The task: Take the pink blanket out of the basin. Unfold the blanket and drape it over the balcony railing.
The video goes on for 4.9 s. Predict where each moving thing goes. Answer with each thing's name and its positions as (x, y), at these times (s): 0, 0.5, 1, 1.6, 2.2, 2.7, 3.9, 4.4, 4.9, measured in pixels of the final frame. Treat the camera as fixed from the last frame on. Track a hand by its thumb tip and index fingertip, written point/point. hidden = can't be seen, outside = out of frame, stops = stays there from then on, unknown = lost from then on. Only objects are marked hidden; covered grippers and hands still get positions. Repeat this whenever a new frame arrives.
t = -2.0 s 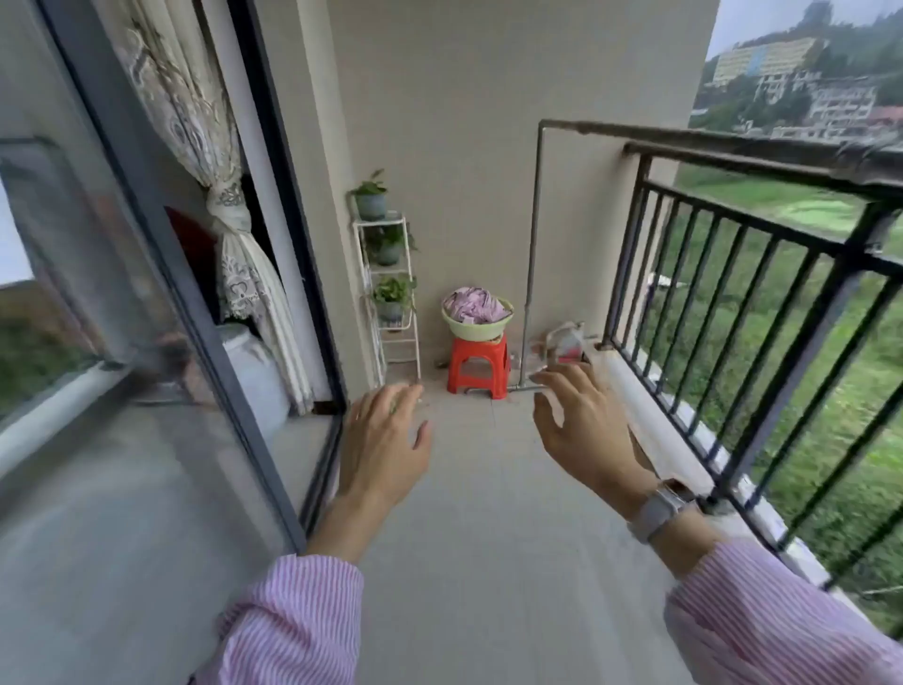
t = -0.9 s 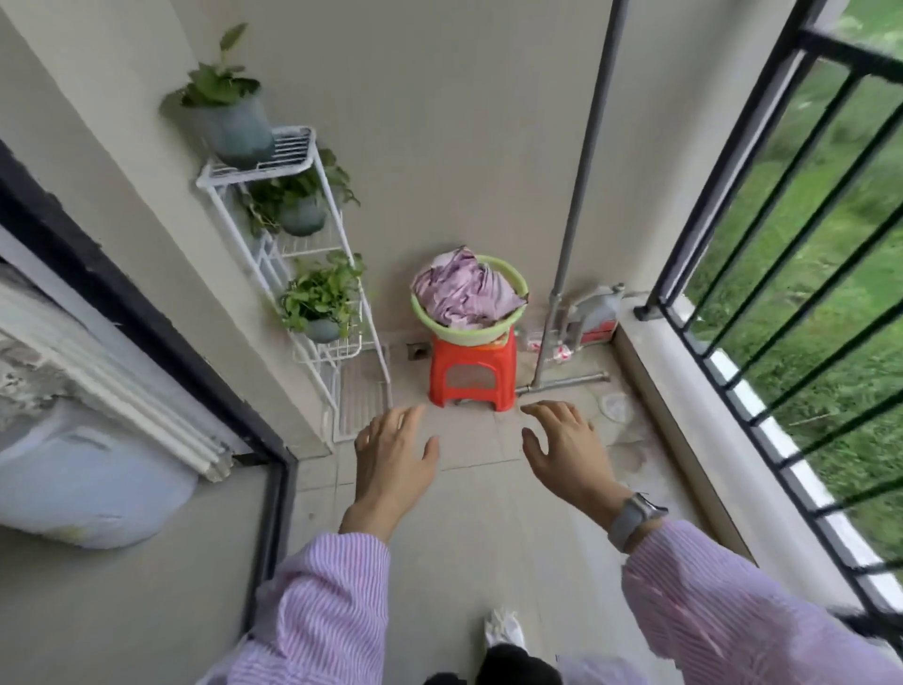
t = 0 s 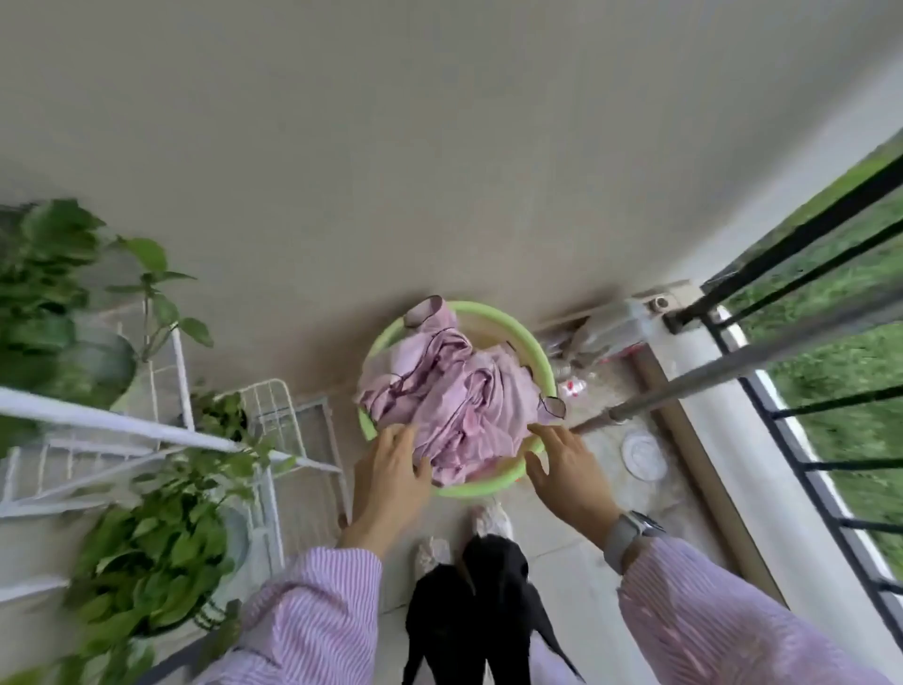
pink patterned blanket: (454, 395) (446, 394) (438, 378) (449, 367) (456, 352) (695, 70) (539, 381) (539, 375) hidden
left hand: (421, 459)/(414, 430) (406, 378)/(402, 366) (402, 331)/(403, 309) (404, 292)/(400, 290) (428, 260)/(422, 247) outside outside/(514, 23) outside unknown
right hand: (526, 453)/(528, 424) (452, 355)/(462, 329) (441, 331)/(439, 339) (456, 334)/(449, 330) (465, 337)/(484, 343) outside outside (556, 19)/outside unknown

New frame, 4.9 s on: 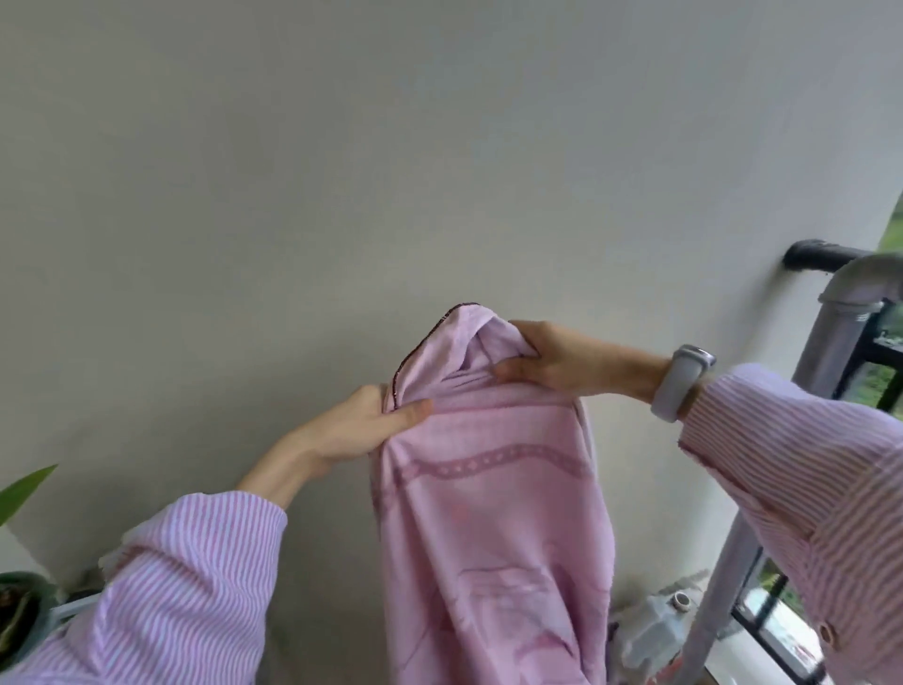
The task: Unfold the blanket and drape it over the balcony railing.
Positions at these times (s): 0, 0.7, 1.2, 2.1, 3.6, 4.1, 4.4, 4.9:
pink patterned blanket: (494, 508) (486, 449) (508, 362) outside hidden hidden hidden hidden
left hand: (435, 407)/(445, 404) (425, 275)/(434, 276) (471, 212)/(448, 201) outside unknown
right hand: (491, 367)/(488, 363) (524, 357)/(510, 333) (609, 173)/(627, 158) outside unknown

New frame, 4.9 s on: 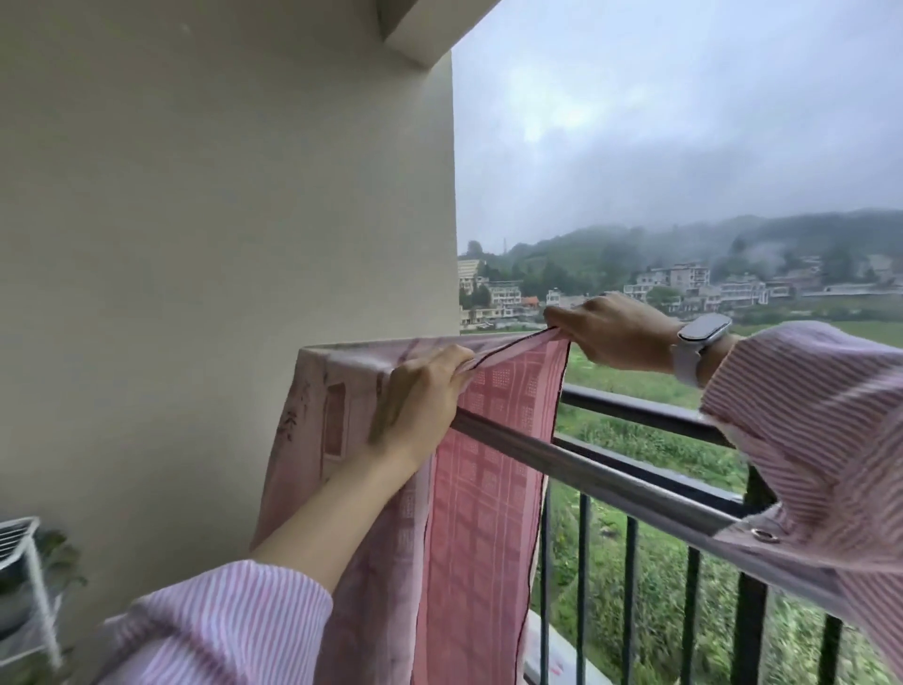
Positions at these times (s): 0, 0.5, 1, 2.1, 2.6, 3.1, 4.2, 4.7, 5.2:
pink patterned blanket: (423, 508) (518, 599) (463, 623) (472, 559) (430, 651) (315, 548) (305, 418) (283, 385) (331, 376)
left hand: (474, 371)/(475, 356) (706, 458)/(661, 468) (542, 477)/(546, 429) (901, 502)/outside (420, 494)/(432, 467) (181, 494)/(195, 481) (296, 372)/(300, 374) (292, 316)/(298, 318) (336, 286)/(345, 287)
right hand: (572, 321)/(547, 313) (690, 419)/(679, 420) (570, 473)/(616, 483) outside (512, 544)/(515, 491) (285, 497)/(284, 470) (317, 366)/(315, 352) (319, 312)/(322, 313) (371, 287)/(377, 278)

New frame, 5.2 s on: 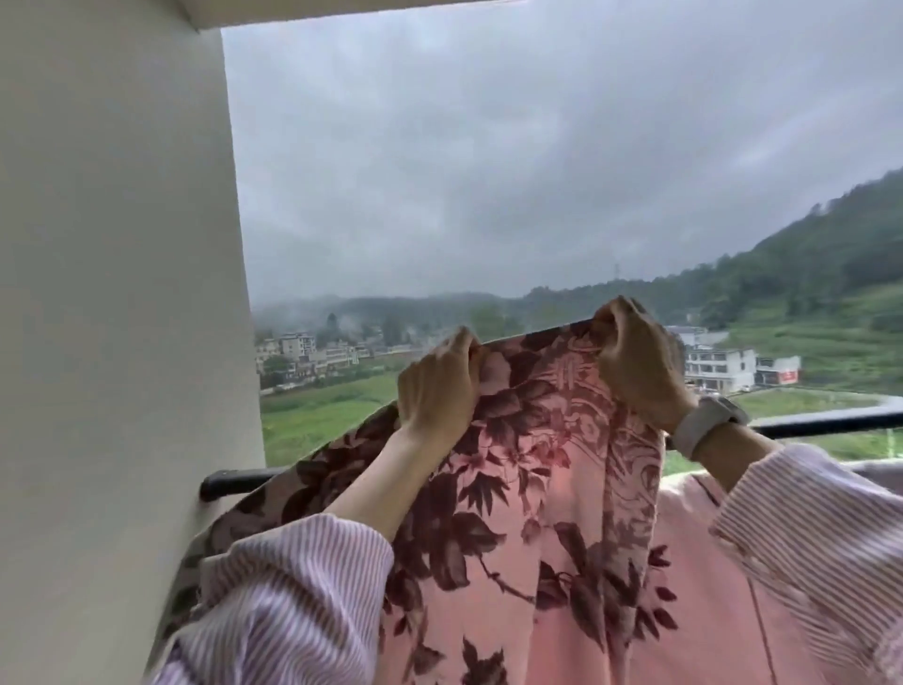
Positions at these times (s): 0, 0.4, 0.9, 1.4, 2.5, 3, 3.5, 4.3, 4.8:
pink patterned blanket: (522, 537) (666, 572) (727, 636) (839, 618) outside outside outside outside outside
left hand: (479, 335)/(471, 337) (661, 355)/(648, 361) (788, 480)/(737, 411) (892, 456)/(857, 416) outside outside outside outside outside
right hand: (607, 329)/(599, 314) (788, 336)/(769, 326) (821, 461)/(798, 421) outside/(895, 446) outside outside outside outside outside

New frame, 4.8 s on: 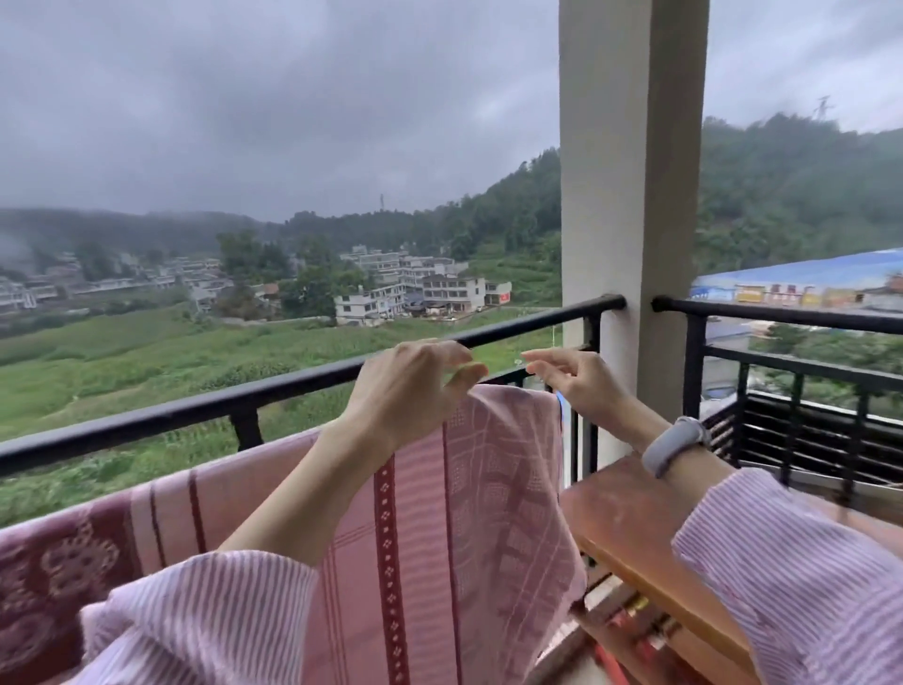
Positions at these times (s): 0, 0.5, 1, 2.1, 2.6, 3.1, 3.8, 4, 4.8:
pink patterned blanket: (360, 558) (336, 595) outside outside outside outside outside outside hidden
left hand: (486, 363)/(478, 353) (485, 399)/(467, 409) (417, 445)/(392, 401) (119, 523)/(108, 467) (188, 495)/(183, 473) (106, 518)/(105, 463) (241, 489)/(230, 454) (137, 582)/(110, 503) unknown
right hand: (532, 368)/(519, 359) (489, 472)/(479, 457) (507, 405)/(485, 400) (313, 492)/(282, 433) (314, 479)/(309, 424) (362, 449)/(339, 409) (408, 435)/(393, 389) (333, 514)/(311, 445) outside

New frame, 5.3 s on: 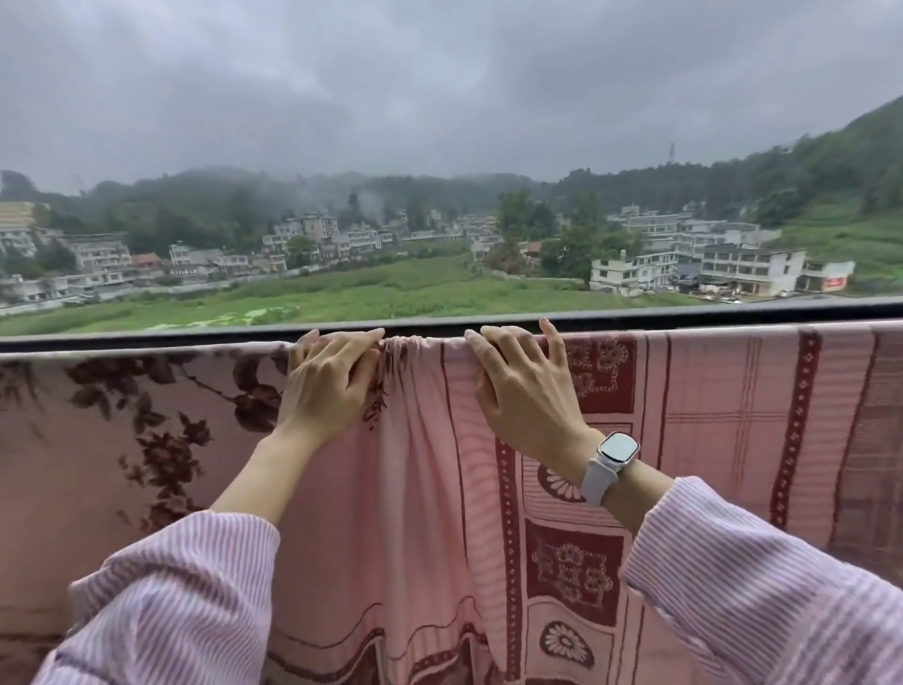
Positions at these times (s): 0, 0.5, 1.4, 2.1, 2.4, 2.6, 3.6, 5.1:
pink patterned blanket: (409, 501) (348, 507) (177, 501) (43, 513) outside outside outside outside
left hand: (376, 349)/(380, 328) (307, 365)/(304, 342) (71, 338)/(85, 332) outside/(10, 346) outside outside outside outside
right hand: (480, 371)/(472, 334) (485, 345)/(490, 343) (228, 372)/(243, 340) (42, 391)/(60, 349) outside/(27, 355) outside outside outside

